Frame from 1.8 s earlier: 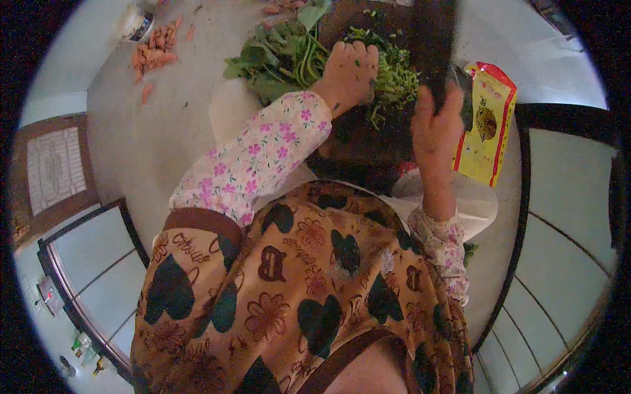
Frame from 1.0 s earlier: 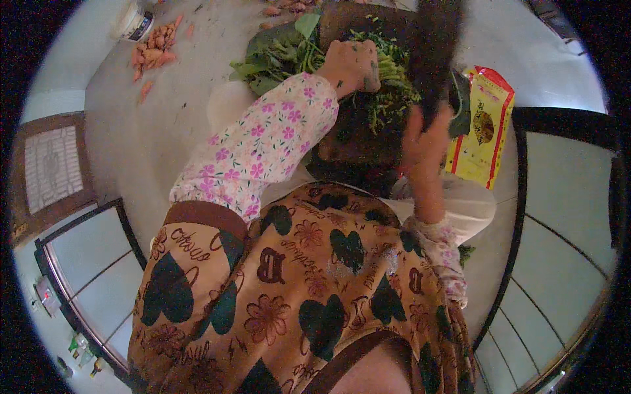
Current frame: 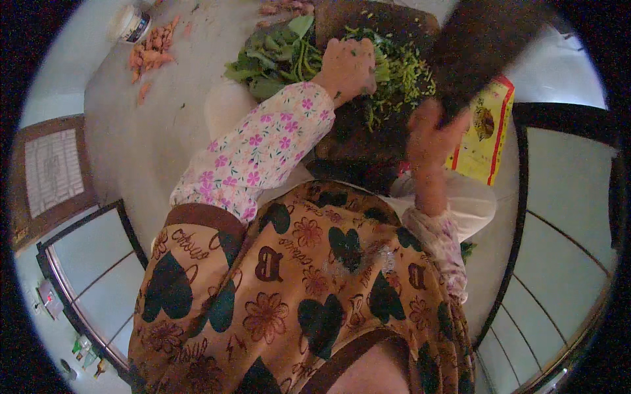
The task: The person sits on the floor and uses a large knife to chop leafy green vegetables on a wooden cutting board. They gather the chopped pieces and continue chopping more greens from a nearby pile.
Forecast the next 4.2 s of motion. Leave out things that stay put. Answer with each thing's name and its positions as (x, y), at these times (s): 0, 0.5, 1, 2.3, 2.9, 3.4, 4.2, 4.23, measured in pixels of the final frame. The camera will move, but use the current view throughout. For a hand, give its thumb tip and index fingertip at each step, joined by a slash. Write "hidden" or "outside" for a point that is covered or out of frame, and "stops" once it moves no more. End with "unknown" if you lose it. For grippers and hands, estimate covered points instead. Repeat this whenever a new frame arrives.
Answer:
large dark cleaver: (483, 49) (402, 39) (441, 49) (435, 89) (510, 63) (400, 56) (409, 52) (418, 51)
right hand: (420, 95)/(440, 89) (410, 79)/(424, 74) (417, 92)/(437, 87) (425, 138)/(436, 133) (450, 109)/(469, 98) (416, 100)/(433, 93) (407, 94)/(423, 87) (413, 91)/(429, 84)

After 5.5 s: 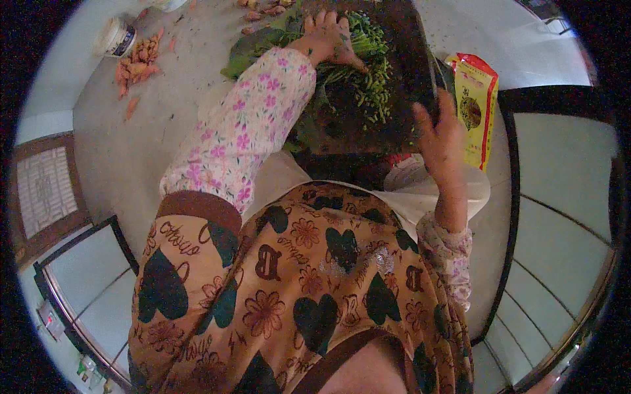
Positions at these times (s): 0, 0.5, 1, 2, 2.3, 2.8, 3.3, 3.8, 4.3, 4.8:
large dark cleaver: (422, 59) (429, 41) (455, 74) (434, 53) (414, 39) (376, 38) (379, 54) (434, 44) (405, 52) (468, 63)
bunch of leafy greens: (291, 41) (291, 52) (291, 55) (299, 61) (291, 62) (300, 57) (301, 66) (300, 55) stops
left hand: (363, 57)/(353, 22) (349, 58)/(357, 46) (350, 72)/(357, 44) (365, 97)/(372, 56) (354, 88)/(367, 55) (356, 84)/(367, 56) (363, 90)/(376, 63) (365, 84)/(362, 56) (359, 84)/(362, 48) (363, 67)/(366, 46)
right hand: (423, 106)/(437, 96) (413, 73)/(431, 66) (442, 124)/(455, 120) (418, 92)/(437, 81) (404, 71)/(420, 67) (396, 80)/(410, 74) (412, 98)/(417, 83) (419, 77)/(434, 68) (409, 89)/(425, 84) (420, 109)/(439, 98)

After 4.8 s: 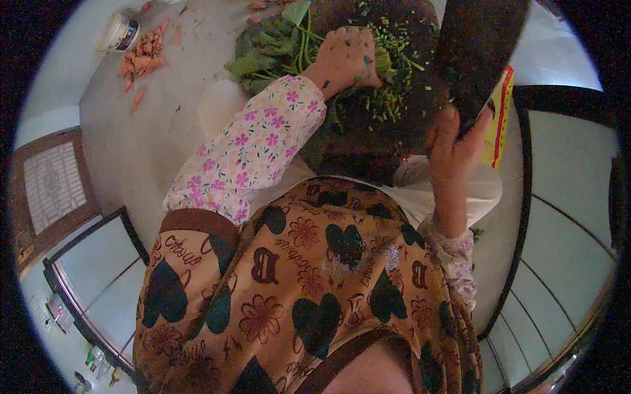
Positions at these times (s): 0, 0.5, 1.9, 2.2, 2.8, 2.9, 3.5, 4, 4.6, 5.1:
large dark cleaver: (479, 51) (421, 44) (429, 42) (420, 27) (445, 44) (419, 42) (476, 26) (370, 26) (412, 24) (390, 24)
left hand: (366, 58)/(368, 35) (354, 62)/(355, 44) (345, 63)/(354, 42) (351, 56)/(359, 41) (351, 71)/(356, 55) (356, 75)/(363, 49) (352, 68)/(361, 43) (360, 72)/(364, 49) (358, 72)/(358, 51) (350, 66)/(357, 47)
right hand: (430, 102)/(449, 89) (415, 96)/(433, 87) (428, 81)/(441, 81) (426, 63)/(439, 59) (425, 91)/(446, 78) (412, 90)/(430, 79) (435, 61)/(452, 53) (394, 63)/(407, 58) (405, 68)/(421, 60) (397, 57)/(413, 57)

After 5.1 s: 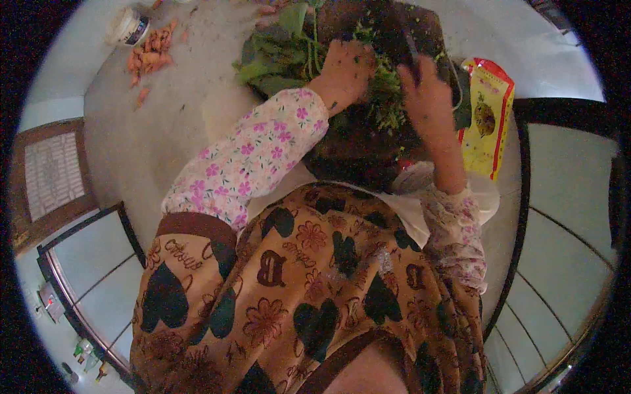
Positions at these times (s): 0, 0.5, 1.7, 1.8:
large dark cleaver: (398, 37) (459, 52) (463, 61) (494, 61)
right hand: (402, 71)/(418, 71) (422, 98)/(439, 89) (432, 111)/(454, 102) (437, 115)/(456, 106)

